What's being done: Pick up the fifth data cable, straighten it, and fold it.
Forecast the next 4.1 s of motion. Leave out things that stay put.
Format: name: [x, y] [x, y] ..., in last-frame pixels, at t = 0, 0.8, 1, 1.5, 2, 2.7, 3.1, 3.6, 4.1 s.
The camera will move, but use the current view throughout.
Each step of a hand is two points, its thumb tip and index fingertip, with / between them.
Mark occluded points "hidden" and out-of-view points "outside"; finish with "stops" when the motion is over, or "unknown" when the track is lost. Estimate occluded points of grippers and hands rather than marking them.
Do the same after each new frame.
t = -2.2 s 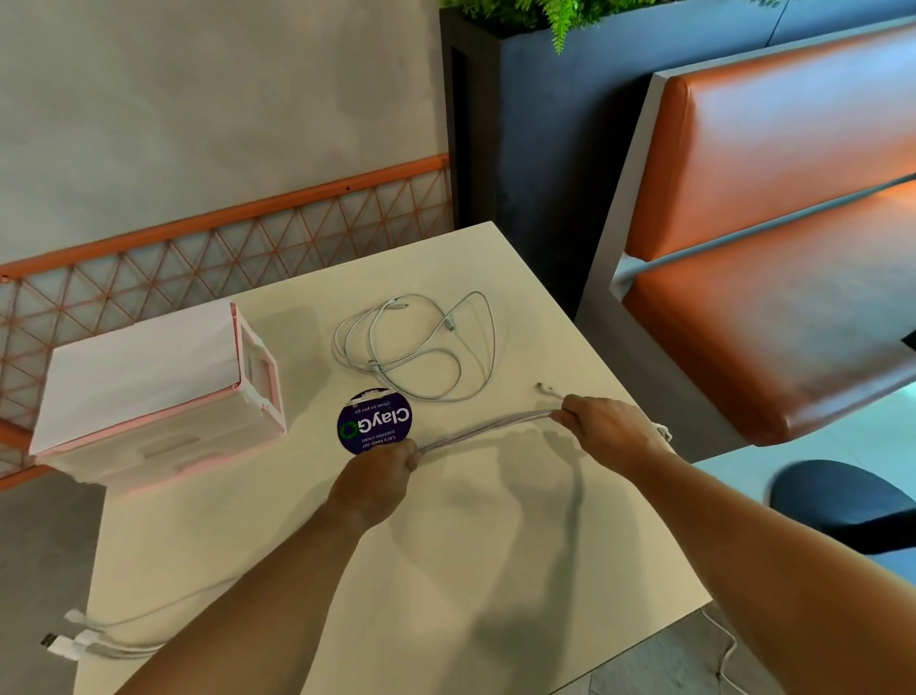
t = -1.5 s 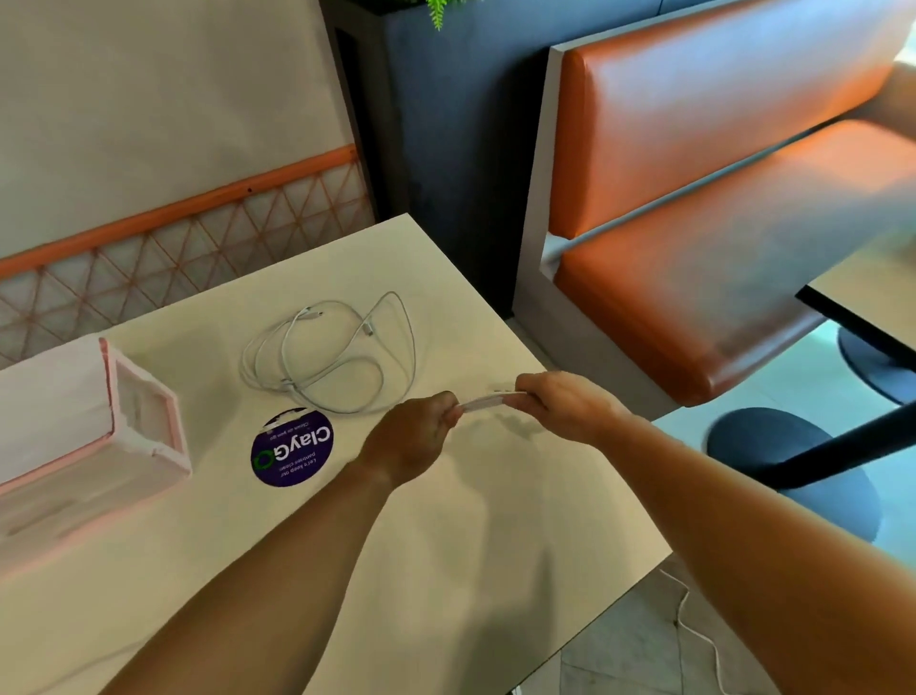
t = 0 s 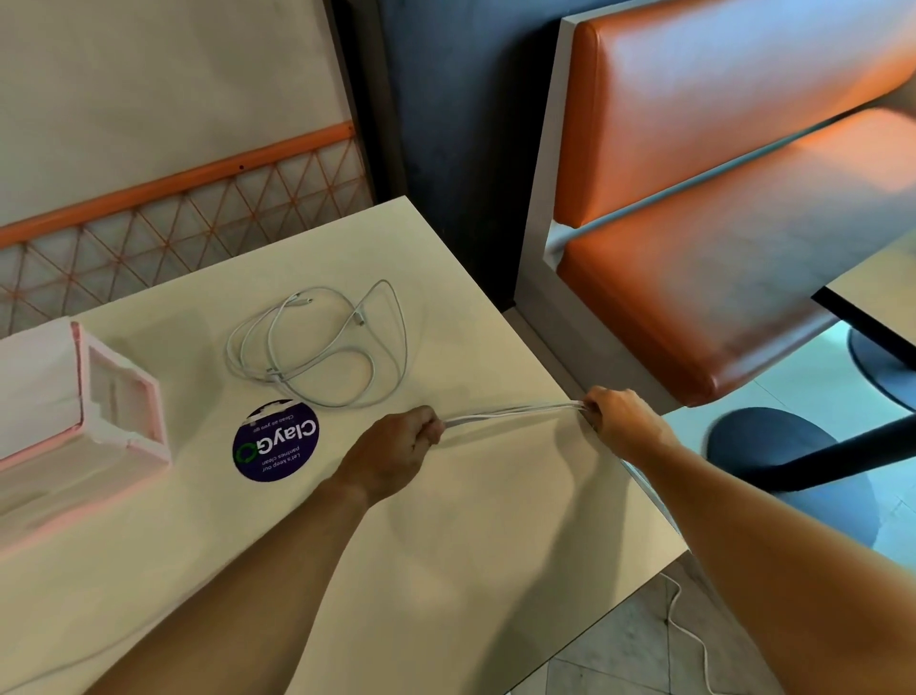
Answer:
bundle of white data cables: [479, 417] [445, 422] [433, 425] [346, 477] [304, 493] [264, 514] [259, 520] [148, 573] [178, 573]
left hand: [437, 421]/[429, 443] [439, 418]/[432, 437] [420, 429]/[418, 449] [296, 499]/[295, 519] [298, 495]/[297, 511] [201, 516]/[209, 533] [112, 568]/[121, 584] [92, 571]/[97, 590] [14, 601]/[34, 598]
right hand: [583, 409]/[584, 413] [458, 424]/[448, 418] [468, 422]/[464, 429] [466, 432]/[462, 439] [309, 493]/[314, 494] [314, 488]/[321, 505] [338, 484]/[337, 502] [132, 588]/[155, 592] [194, 562]/[208, 583]

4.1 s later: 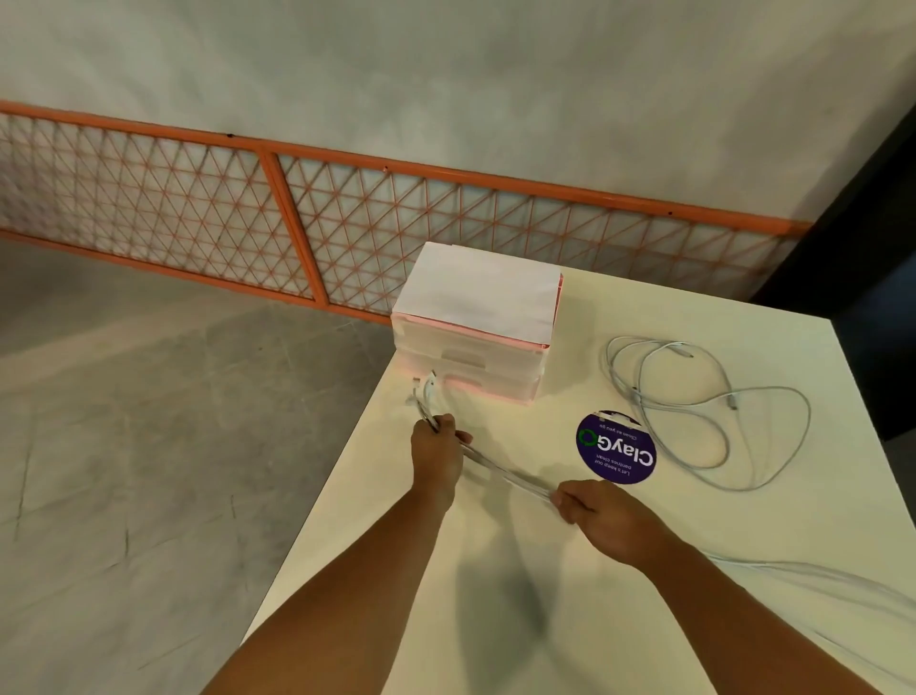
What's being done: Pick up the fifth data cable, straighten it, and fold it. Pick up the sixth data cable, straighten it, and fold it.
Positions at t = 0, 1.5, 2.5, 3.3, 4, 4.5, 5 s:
bundle of white data cables: [541, 492] [616, 582] [639, 586] [644, 586] [603, 566] [632, 570] [610, 540]
white data cable: [764, 484] [764, 484] [771, 480] [783, 454] [743, 463] [719, 476] [715, 499]
left hand: [444, 420]/[453, 427] [556, 435]/[565, 431] [551, 414]/[559, 428] [553, 399]/[562, 413] [537, 386]/[553, 397] [507, 377]/[519, 393] [483, 367]/[499, 384]
right hand: [556, 494]/[568, 520] [567, 384]/[551, 387] [653, 410]/[647, 420] [697, 381]/[690, 395] [558, 416]/[557, 425] [560, 459]/[549, 471] [568, 465]/[577, 490]

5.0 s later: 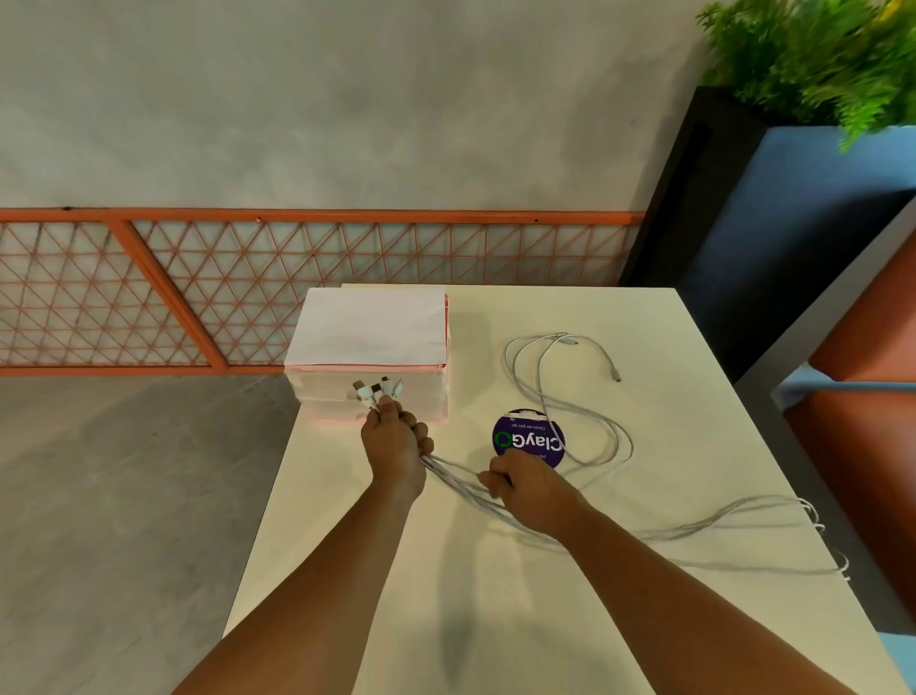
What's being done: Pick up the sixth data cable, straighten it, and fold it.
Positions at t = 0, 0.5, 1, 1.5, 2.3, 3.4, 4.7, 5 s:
bundle of white data cables: [532, 530] [600, 523] [606, 513] [594, 524] [592, 527] [568, 496] [647, 471] [641, 473]
white data cable: [608, 466] [614, 491] [610, 491] [610, 499] [612, 500] [663, 461] [670, 433] [700, 443]
left hand: [386, 400]/[402, 413] [380, 405]/[394, 415] [354, 418]/[369, 424] [373, 471]/[377, 481] [467, 492]/[466, 496] [484, 481]/[470, 499] [643, 468]/[619, 480] [611, 463]/[590, 476]
right hand: [484, 472]/[497, 493] [492, 481]/[483, 467] [492, 485]/[504, 496] [491, 495]/[500, 496] [487, 508]/[491, 502] [594, 504]/[617, 510] [652, 476]/[671, 480] [673, 491]/[698, 502]

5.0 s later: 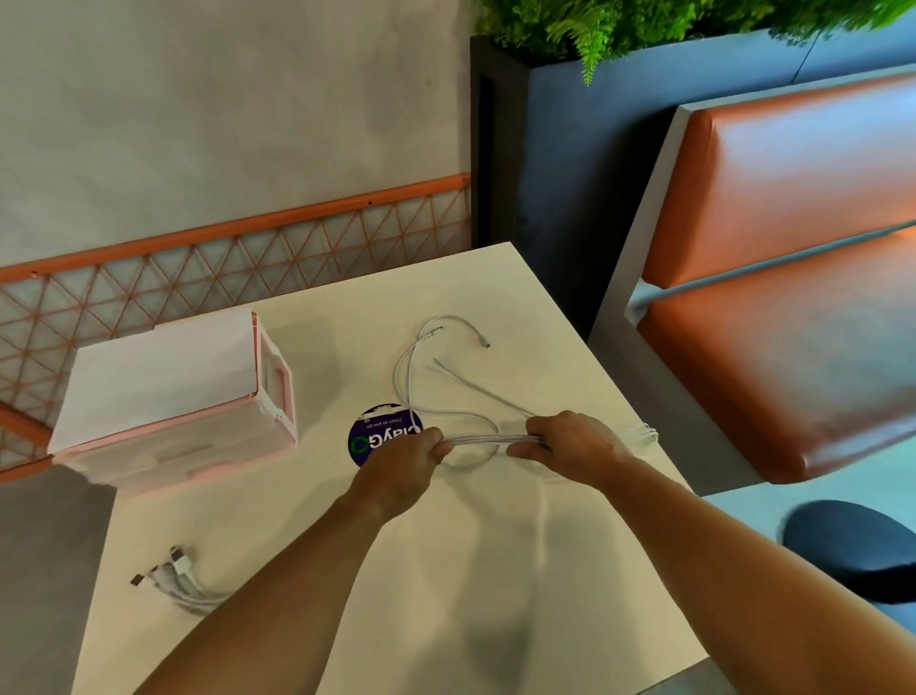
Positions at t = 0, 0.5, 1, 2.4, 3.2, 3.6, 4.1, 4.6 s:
bundle of white data cables: [479, 440] [464, 449] [467, 446] [594, 417] [591, 414] [576, 428] [574, 435] [532, 449]
white data cable: [501, 401] [543, 423] [554, 430] hidden hidden hidden hidden hidden
left hand: [446, 441]/[433, 459] [411, 456]/[404, 473] [407, 460]/[399, 478] [578, 414]/[566, 428] [551, 414]/[554, 427] [547, 423]/[544, 436] [559, 435]/[558, 445] [506, 453]/[508, 476]
right hand: [510, 447]/[540, 448] [553, 449]/[570, 456] [571, 436]/[603, 448] [617, 416]/[635, 428] [670, 426]/[664, 430] [674, 444]/[665, 448] [592, 452]/[590, 413] [563, 444]/[573, 455]

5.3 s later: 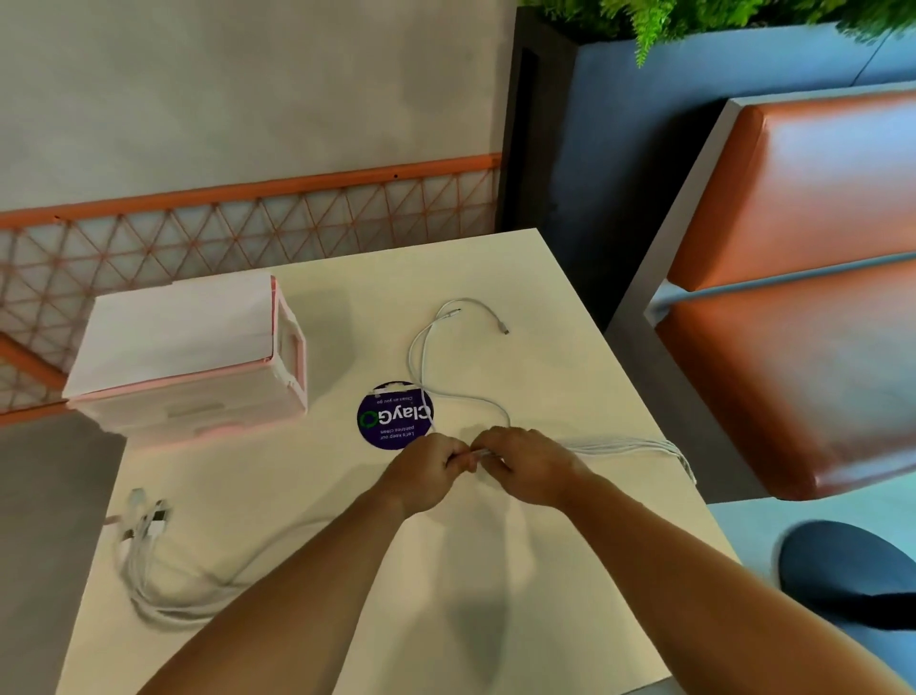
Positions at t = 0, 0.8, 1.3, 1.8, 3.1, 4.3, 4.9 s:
bundle of white data cables: [478, 454] [434, 461] [404, 460] [388, 470] [305, 501] [330, 508] [407, 498]
left hand: [474, 455]/[475, 472] [397, 469]/[395, 494] [377, 468]/[382, 485] [375, 469]/[380, 484] [277, 475]/[281, 504] [102, 496]/[124, 485] [187, 447]/[211, 456]
right hand: [491, 456]/[477, 457] [474, 455]/[466, 465] [431, 448]/[441, 465] [397, 465]/[400, 471] [305, 499]/[324, 507] [344, 501]/[372, 517] [409, 421]/[406, 431]

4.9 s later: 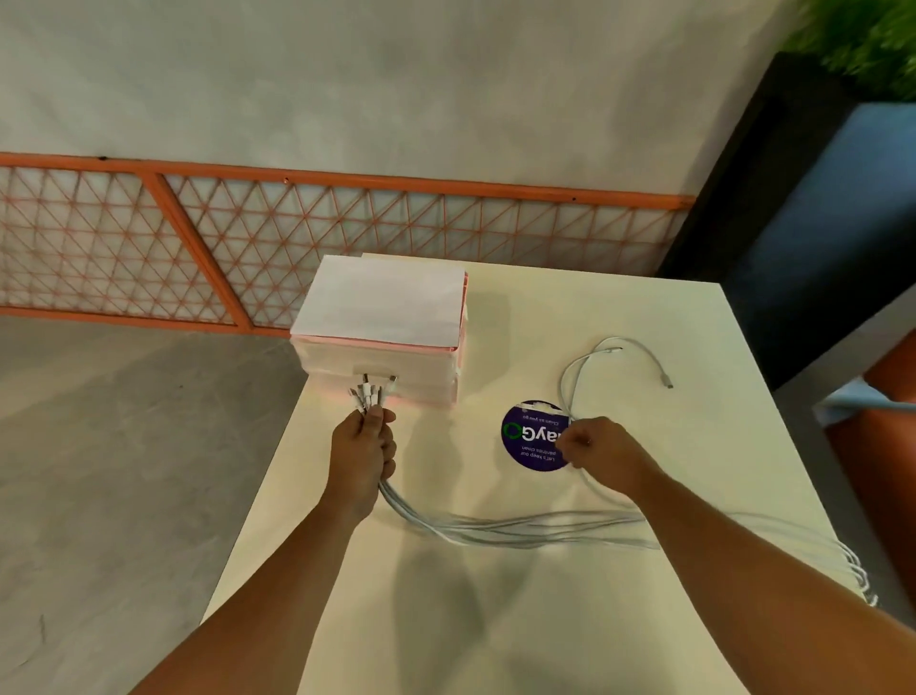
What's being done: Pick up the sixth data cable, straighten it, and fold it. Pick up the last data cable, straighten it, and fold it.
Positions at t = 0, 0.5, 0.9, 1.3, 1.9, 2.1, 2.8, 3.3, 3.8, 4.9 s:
bundle of white data cables: [558, 527] [559, 529] [563, 527] [573, 530] [591, 541] [603, 534] [582, 537] [549, 532] [563, 554] [513, 491]
white data cable: [594, 487] [589, 480] [581, 478] [574, 388] [562, 443] [577, 486] [572, 488] [559, 433] [558, 444] [558, 458]
left hand: [376, 407]/[393, 422] [424, 401]/[438, 414] [432, 386]/[446, 401] [487, 345]/[497, 382] [475, 350]/[490, 369] [484, 356]/[495, 379] [499, 375]/[504, 409] [422, 356]/[438, 373] [424, 374]/[433, 381] [384, 457]/[388, 467]
right hand: [564, 448]/[560, 458] [579, 418]/[584, 415] [562, 378]/[551, 369] [507, 422]/[495, 411] [519, 500]/[507, 494] [527, 386]/[517, 390] [484, 352]/[483, 352] [472, 394]/[443, 432] [444, 473]/[456, 503] [511, 489]/[521, 493]

